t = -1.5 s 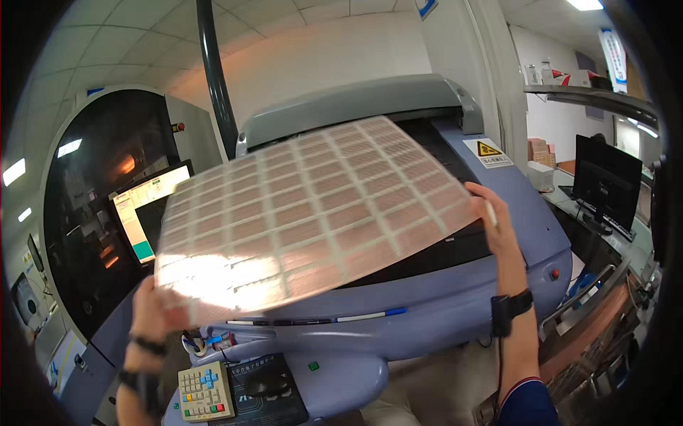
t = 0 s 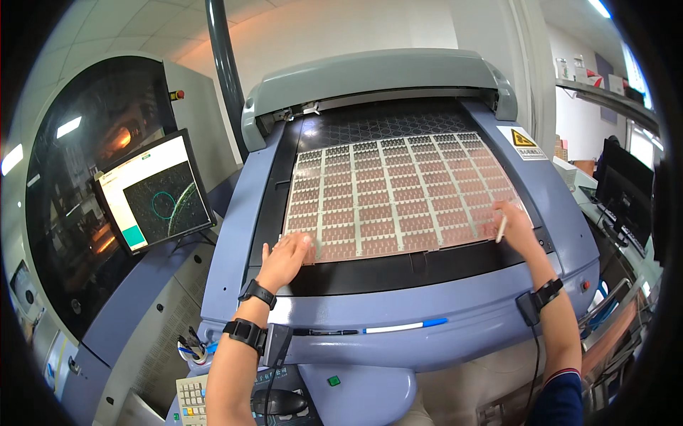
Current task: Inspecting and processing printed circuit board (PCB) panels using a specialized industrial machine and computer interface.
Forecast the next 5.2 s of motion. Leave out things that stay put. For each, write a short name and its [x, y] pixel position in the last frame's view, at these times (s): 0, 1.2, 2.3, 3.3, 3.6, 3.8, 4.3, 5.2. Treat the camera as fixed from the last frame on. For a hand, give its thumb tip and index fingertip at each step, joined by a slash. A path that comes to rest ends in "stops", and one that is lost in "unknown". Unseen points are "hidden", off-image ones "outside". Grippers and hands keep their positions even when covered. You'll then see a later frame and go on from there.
copper PCB panel: [400, 192] [385, 193] stops
white-handled craft knife: [502, 227] [375, 414] [366, 405] [365, 409] [365, 409] [365, 409] [365, 410] [362, 416]
left hand: [306, 239]/[303, 238] [173, 419]/[176, 415] [176, 421]/[170, 413] stops
right hand: [497, 218]/[498, 212] [347, 412]/[354, 408] [345, 410]/[348, 406] [344, 414]/[347, 409] [344, 414]/[346, 409] [344, 413]/[346, 409] [344, 414]/[345, 410] [339, 418]/[341, 413]

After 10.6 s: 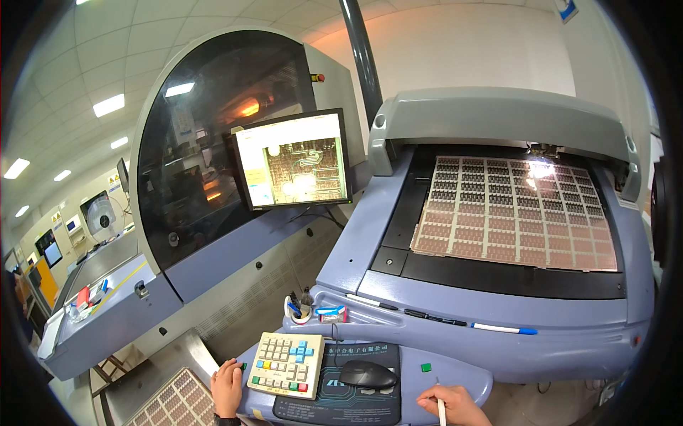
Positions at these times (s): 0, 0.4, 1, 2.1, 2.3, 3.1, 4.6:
white-handled craft knife: [441, 407] [442, 406] [440, 406] [582, 229] [575, 188] [554, 169] [551, 165]
left hand: [237, 370]/[240, 367] [238, 371]/[242, 368] [238, 370]/[240, 369] [480, 279]/[488, 279] [502, 245]/[503, 242] [508, 251]/[501, 232] [509, 249]/[499, 232]
right hand: [420, 404]/[423, 401] [422, 403]/[425, 399] [421, 403]/[423, 400] [564, 226]/[562, 226] [563, 185]/[562, 188] [549, 167]/[550, 167] [552, 161]/[551, 167]

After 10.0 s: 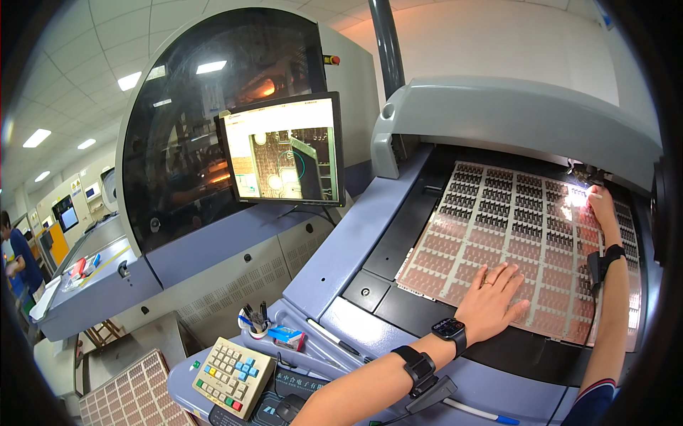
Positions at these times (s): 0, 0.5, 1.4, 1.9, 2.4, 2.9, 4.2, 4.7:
white-handled craft knife: [586, 191] [587, 191] [587, 192] [605, 206] [565, 378] outside outside outside
right hand: [592, 196]/[592, 199] [593, 197]/[593, 198] [592, 197]/[592, 196] [600, 203]/[599, 202] [556, 370]/[552, 363] outside outside outside

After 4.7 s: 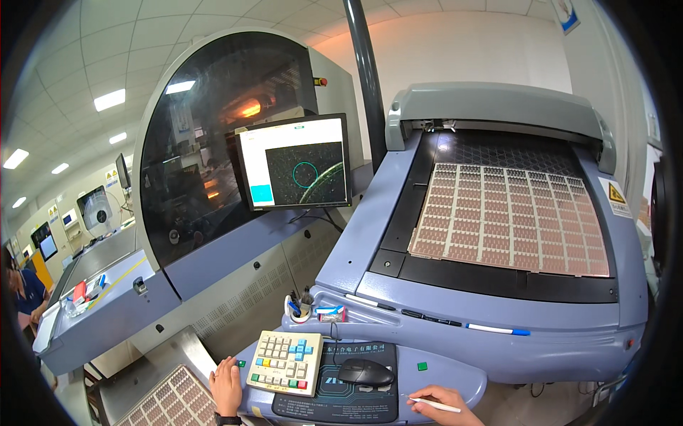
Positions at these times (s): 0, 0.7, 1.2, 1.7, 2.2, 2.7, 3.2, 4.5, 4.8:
copper PCB panel: [509, 214] [509, 214] [520, 217] [545, 182] [597, 164] [539, 208] [521, 207] [518, 221] [512, 218]
white-handled craft knife: [435, 405] [520, 280] [514, 263] [552, 204] hidden [619, 242] [537, 248] [515, 282] [497, 359]
left hand: [234, 369]/[233, 362] [253, 401]/[279, 391] [283, 398]/[312, 395] [391, 361]/[412, 369] [514, 282]/[511, 282] [475, 244]/[478, 241] [422, 228]/[414, 219] [454, 268]/[446, 253] [339, 327]/[366, 318]
right hand: [416, 404]/[413, 397] [510, 287]/[514, 278] [511, 262]/[512, 255] [549, 199]/[546, 187] [653, 186]/[652, 178] [615, 231]/[625, 226] [525, 253]/[531, 239] [502, 286]/[508, 273] [476, 359]/[476, 347]

